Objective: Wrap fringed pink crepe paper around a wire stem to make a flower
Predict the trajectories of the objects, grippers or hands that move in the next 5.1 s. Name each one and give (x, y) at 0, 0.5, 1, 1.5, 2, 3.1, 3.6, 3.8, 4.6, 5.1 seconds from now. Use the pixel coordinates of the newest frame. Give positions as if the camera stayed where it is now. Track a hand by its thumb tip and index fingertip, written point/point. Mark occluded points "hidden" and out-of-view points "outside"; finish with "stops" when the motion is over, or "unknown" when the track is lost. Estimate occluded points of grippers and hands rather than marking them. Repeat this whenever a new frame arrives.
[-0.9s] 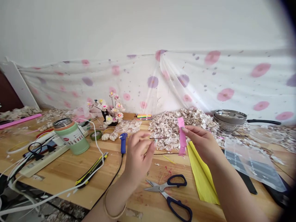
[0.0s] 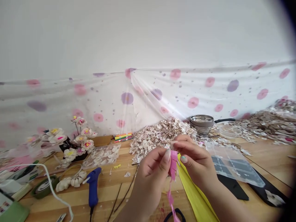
fringed pink crepe paper strip: (173, 176) (181, 187) (182, 187) (186, 196) (187, 187) (179, 182) (180, 187) (180, 190) (179, 179) (186, 194)
left hand: (172, 151)/(175, 164) (185, 159)/(185, 173) (188, 159)/(186, 174) (181, 155)/(186, 165) (179, 155)/(184, 162) (177, 156)/(180, 168) (178, 154)/(180, 165) (178, 156)/(183, 163) (175, 156)/(178, 166) (181, 155)/(183, 165)
right hand: (182, 155)/(175, 144) (187, 167)/(183, 152) (186, 163)/(182, 154) (184, 153)/(177, 153) (181, 153)/(174, 152) (182, 161)/(176, 158) (181, 159)/(179, 160) (179, 159)/(179, 164) (187, 146)/(184, 154) (181, 159)/(177, 154)

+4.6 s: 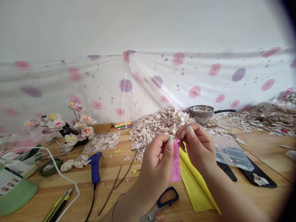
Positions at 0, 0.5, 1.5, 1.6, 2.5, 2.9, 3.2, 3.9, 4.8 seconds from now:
fringed pink crepe paper strip: (176, 162) (182, 174) (184, 177) (185, 178) (180, 164) (181, 169) (181, 175) (180, 180) (182, 165)
left hand: (173, 141)/(175, 150) (180, 140)/(180, 149) (180, 139)/(180, 150) (179, 140)/(182, 148) (171, 146)/(177, 147) (172, 147)/(177, 146) (173, 147)/(178, 145) (175, 143)/(180, 147) (176, 143)/(181, 146)
right hand: (186, 131)/(182, 139) (179, 144)/(176, 139) (180, 140)/(179, 143) (181, 138)/(179, 143) (179, 137)/(172, 137) (179, 136)/(173, 136) (179, 135)/(175, 136) (181, 135)/(172, 131) (178, 135)/(174, 134)

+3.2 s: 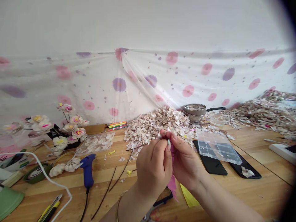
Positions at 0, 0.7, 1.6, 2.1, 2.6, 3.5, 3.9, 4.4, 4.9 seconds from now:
fringed pink crepe paper strip: (173, 173) (172, 178) (175, 163) (174, 167) (173, 154) (167, 167) (172, 149) (169, 162) (165, 176)
left hand: (166, 145)/(171, 143) (168, 141)/(173, 145) (169, 141)/(173, 144) (168, 144)/(172, 148) (170, 148)/(172, 154) (169, 140)/(169, 149) (168, 145)/(171, 151) (167, 144)/(169, 148) (166, 135)/(166, 146)
right hand: (171, 133)/(168, 135) (173, 133)/(164, 130) (170, 134)/(167, 133) (170, 134)/(163, 128) (174, 138)/(177, 152) (169, 135)/(173, 145) (167, 132)/(177, 150) (168, 136)/(173, 147) (169, 134)/(175, 146)

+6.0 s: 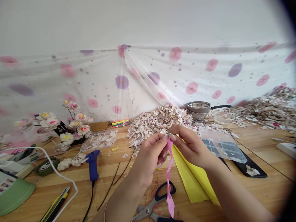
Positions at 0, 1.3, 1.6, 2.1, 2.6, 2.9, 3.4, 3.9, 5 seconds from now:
fringed pink crepe paper strip: (169, 174) (169, 164) (172, 147) (169, 178) (174, 168) (172, 155) (170, 148) (169, 166) (167, 141)
left hand: (172, 136)/(167, 145) (168, 136)/(170, 147) (169, 137)/(170, 147) (178, 139)/(171, 149) (172, 135)/(171, 145) (169, 139)/(171, 148) (168, 138)/(168, 147) (167, 134)/(168, 143) (162, 136)/(165, 139)
right hand: (171, 136)/(171, 143) (170, 134)/(174, 145) (170, 131)/(175, 144) (177, 143)/(171, 137) (180, 130)/(176, 129) (172, 140)/(173, 145) (169, 131)/(175, 146) (171, 138)/(168, 132) (169, 136)/(166, 137)

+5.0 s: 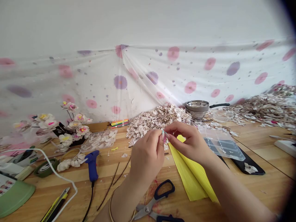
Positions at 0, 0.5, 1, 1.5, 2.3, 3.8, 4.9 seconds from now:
fringed pink crepe paper strip: (165, 140) (165, 138) (165, 138) (165, 138) (167, 146) (166, 163) (170, 160)
left hand: (160, 136)/(163, 138) (160, 135)/(163, 138) (161, 136)/(164, 139) (161, 135)/(164, 141) (165, 137)/(167, 144) (168, 141)/(171, 148) (171, 142)/(172, 153)
right hand: (166, 135)/(164, 136) (168, 133)/(165, 132) (168, 133)/(170, 136) (168, 134)/(166, 137) (167, 132)/(171, 142) (172, 143)/(168, 142) (172, 138)/(177, 152)

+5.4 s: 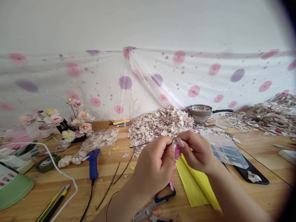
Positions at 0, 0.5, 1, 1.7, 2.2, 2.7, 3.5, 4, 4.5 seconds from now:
fringed pink crepe paper strip: (176, 157) (176, 150) (177, 150) (172, 177) (175, 175) (174, 175) (182, 170) (180, 169) (174, 166)
left hand: (175, 145)/(176, 154) (171, 144)/(174, 151) (172, 146)/(175, 152) (174, 136)/(171, 146) (178, 138)/(172, 151) (181, 141)/(177, 150) (176, 141)/(178, 145) (173, 141)/(178, 147) (169, 139)/(172, 146)
right hand: (176, 142)/(179, 148) (177, 138)/(179, 149) (175, 140)/(180, 152) (176, 147)/(175, 139) (181, 152)/(181, 136) (177, 151)/(174, 142) (180, 143)/(177, 143) (177, 149)/(176, 140) (178, 142)/(177, 136)

